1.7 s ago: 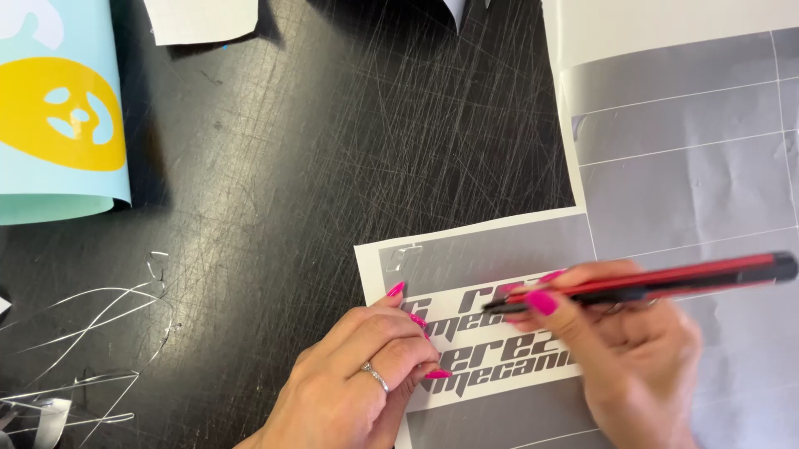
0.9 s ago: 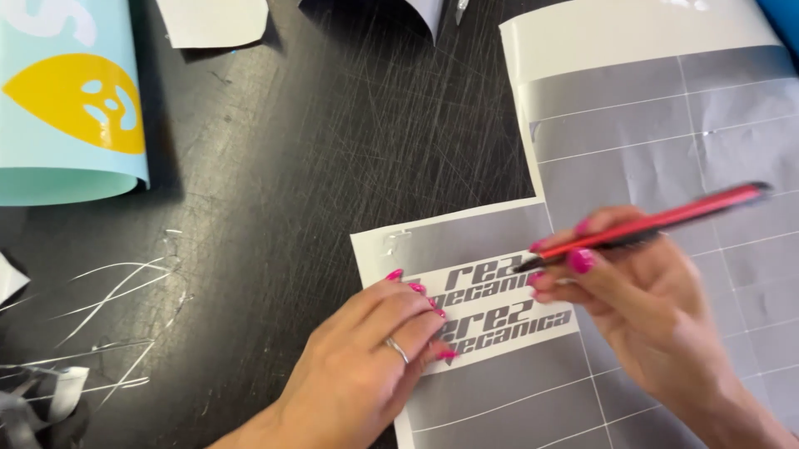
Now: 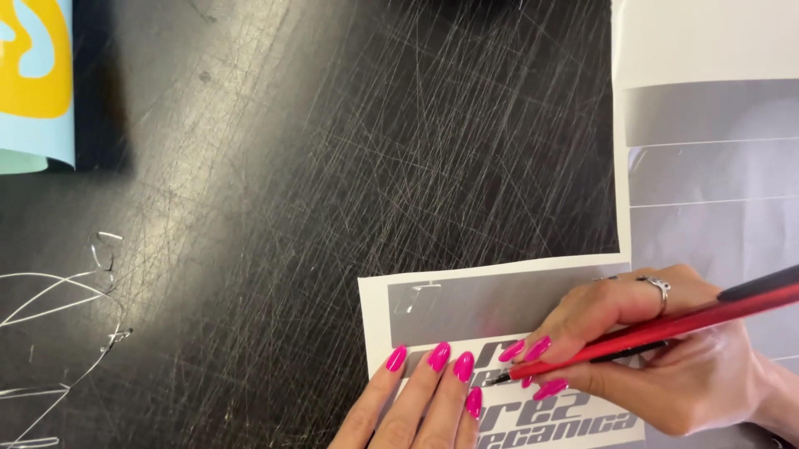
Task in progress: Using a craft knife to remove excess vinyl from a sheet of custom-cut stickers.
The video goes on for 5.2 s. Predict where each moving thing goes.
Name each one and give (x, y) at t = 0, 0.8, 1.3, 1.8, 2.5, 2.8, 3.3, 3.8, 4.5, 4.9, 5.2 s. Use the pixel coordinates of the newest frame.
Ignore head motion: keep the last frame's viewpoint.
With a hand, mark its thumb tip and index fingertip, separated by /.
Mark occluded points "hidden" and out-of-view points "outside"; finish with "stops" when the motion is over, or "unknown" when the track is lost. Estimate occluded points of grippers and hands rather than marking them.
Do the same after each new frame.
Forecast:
red and black craft knife: (655, 331) (657, 336) (660, 332) (662, 335) (661, 340) (661, 353) (660, 353) (666, 356) stops
right hand: (545, 381)/(544, 358) (551, 376)/(554, 362) (557, 372)/(557, 361) (556, 372)/(557, 361) (568, 364)/(562, 353) (563, 380)/(565, 365) stops

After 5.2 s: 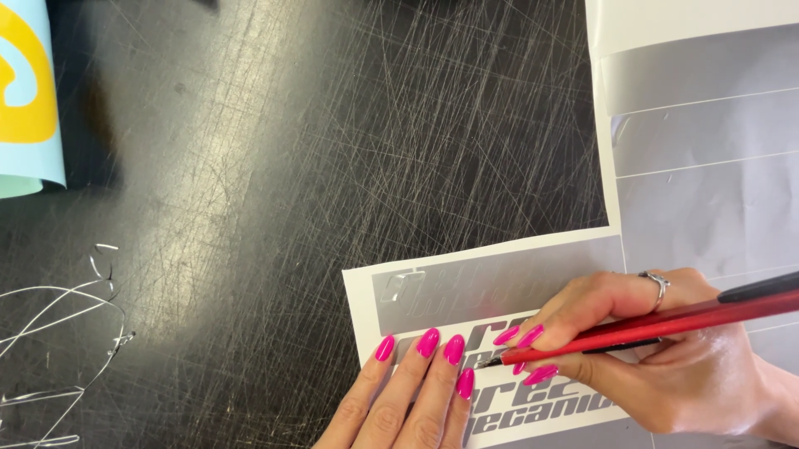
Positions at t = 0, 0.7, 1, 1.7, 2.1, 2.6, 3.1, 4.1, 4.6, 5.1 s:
red and black craft knife: (647, 327) (683, 269) (705, 246) outside outside outside outside outside outside outside
left hand: (464, 393)/(465, 366) (471, 390)/(473, 374) outside/(477, 382) unknown
right hand: (542, 364)/(543, 345) (587, 330)/(582, 311) (620, 292)/(615, 274) outside outside outside outside (756, 349)/(763, 330) (736, 345)/(733, 338) (730, 347)/(730, 343)

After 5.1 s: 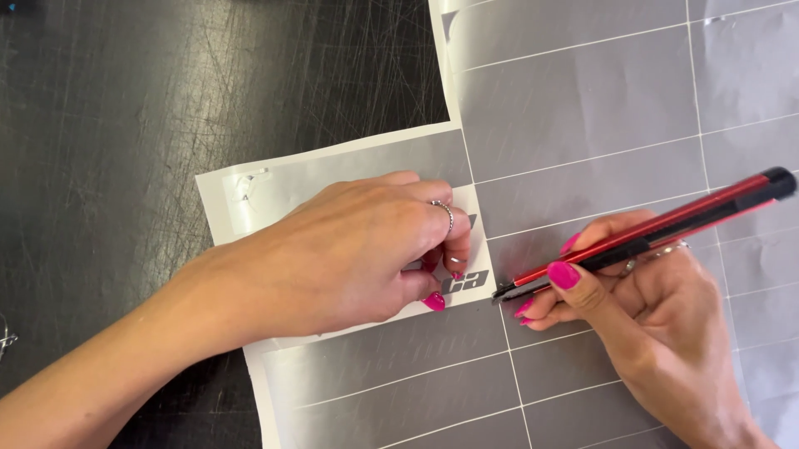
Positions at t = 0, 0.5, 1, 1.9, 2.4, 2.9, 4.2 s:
red and black craft knife: (647, 234) (640, 237) (627, 238) (642, 234) (669, 251) outside outside
strip of excess silver vinyl: hidden hidden hidden (489, 308) (504, 304) (500, 350) (495, 353)
left hand: (427, 277)/(441, 292) (407, 265)/(436, 283) (423, 253)/(446, 272) (427, 258)/(455, 283) (487, 296)/(477, 303) (498, 321)/(485, 323) (490, 318)/(478, 321)
right hand: (556, 267)/(563, 264) (568, 264)/(585, 249) (566, 260)/(586, 243) (555, 270)/(555, 268) (593, 268)/(600, 259) (708, 386)/(723, 380) outside

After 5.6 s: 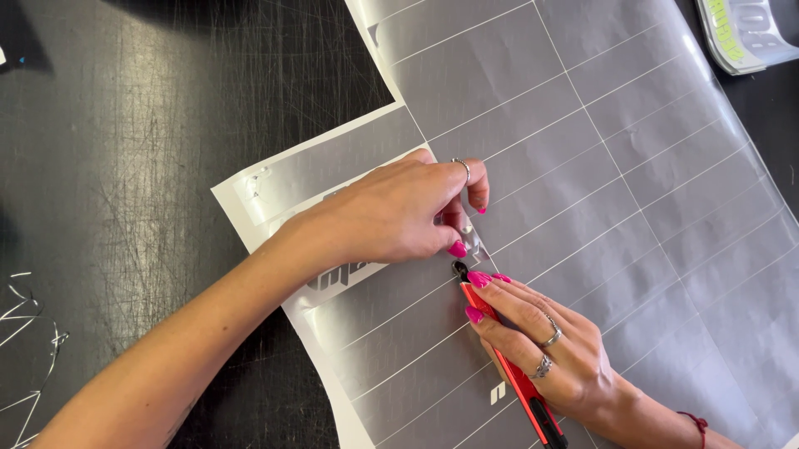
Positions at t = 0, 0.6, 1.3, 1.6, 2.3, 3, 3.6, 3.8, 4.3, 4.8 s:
red and black craft knife: (508, 357) (508, 357) (506, 359) (510, 368) (475, 358) (493, 375) (488, 387) (494, 387) (573, 283) (573, 277)
strip of excess silver vinyl: (471, 242) (468, 252) (464, 256) (465, 258) (464, 261) (463, 262) (454, 283) (445, 280) (438, 291) (445, 289)
left hand: (449, 230)/(474, 217) (451, 238)/(459, 254) (432, 232)/(453, 249) (446, 237)/(453, 251) (473, 254)/(466, 261) (469, 245)/(468, 256) (447, 276)/(444, 273) (418, 282)/(440, 275) (410, 300)/(419, 307) (419, 307)/(435, 308)
right hand: (476, 321)/(481, 320) (476, 323)/(481, 322) (470, 324)/(480, 324) (478, 325)/(483, 338) (451, 316)/(447, 319) (455, 334)/(465, 337) (458, 378)/(476, 377) (466, 382)/(480, 380) (501, 284)/(513, 274) (504, 282)/(512, 271)

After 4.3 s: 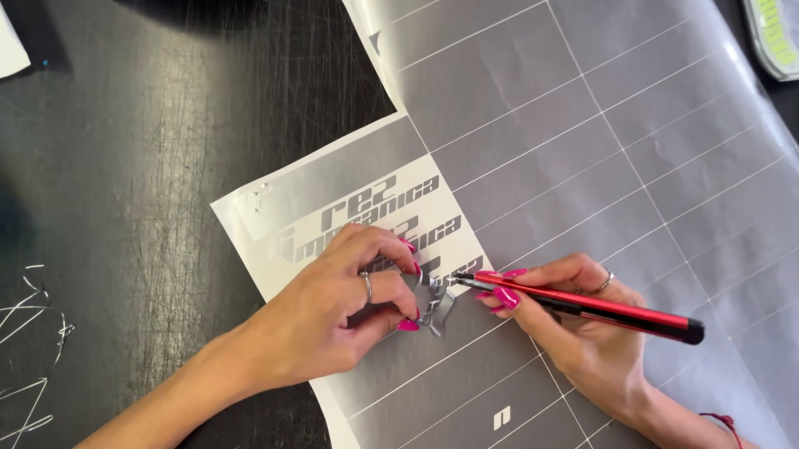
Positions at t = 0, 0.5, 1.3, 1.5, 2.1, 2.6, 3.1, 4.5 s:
red and black craft knife: (581, 304) (582, 298) (579, 280) (577, 276) (588, 262) (578, 305) (572, 307) (565, 283)
strip of excess silver vinyl: (433, 304) (441, 302) (434, 278) (426, 279) (416, 282) (421, 304) (408, 315) (403, 311)
left hand: (404, 312)/(411, 320) (412, 320)/(428, 322) (384, 269)/(439, 288) (370, 269)/(436, 291) (365, 276)/(423, 301) (371, 314)/(404, 326) (373, 334)/(392, 333) (373, 326)/(388, 323)
right hand: (502, 300)/(516, 290) (506, 298)/(516, 287) (509, 280)/(515, 275) (508, 283)/(510, 275) (541, 270)/(534, 260) (506, 301)/(510, 292) (499, 306)/(508, 291) (499, 283)/(504, 268)

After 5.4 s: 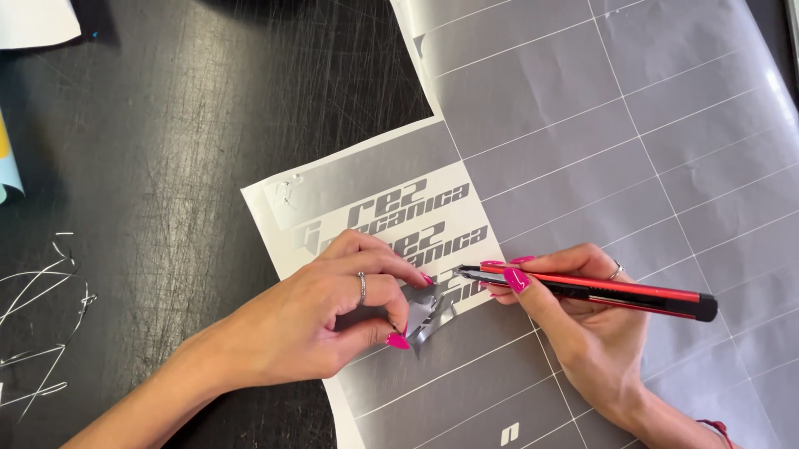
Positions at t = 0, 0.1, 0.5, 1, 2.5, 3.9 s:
red and black craft knife: (589, 289) (590, 290) (592, 296) (587, 295) (575, 311) (562, 309)
strip of excess silver vinyl: (426, 313) (426, 314) (426, 319) (424, 317) (401, 314) (388, 329)
left hand: (393, 333)/(395, 345) (394, 334)/(396, 346) (392, 340)/(396, 356) (392, 337)/(395, 345) (377, 345)/(388, 287) (363, 355)/(372, 324)
right hand: (515, 276)/(521, 278) (515, 276)/(519, 278) (521, 286)/(527, 288) (513, 287)/(517, 292) (495, 308)/(505, 298) (494, 309)/(500, 301)

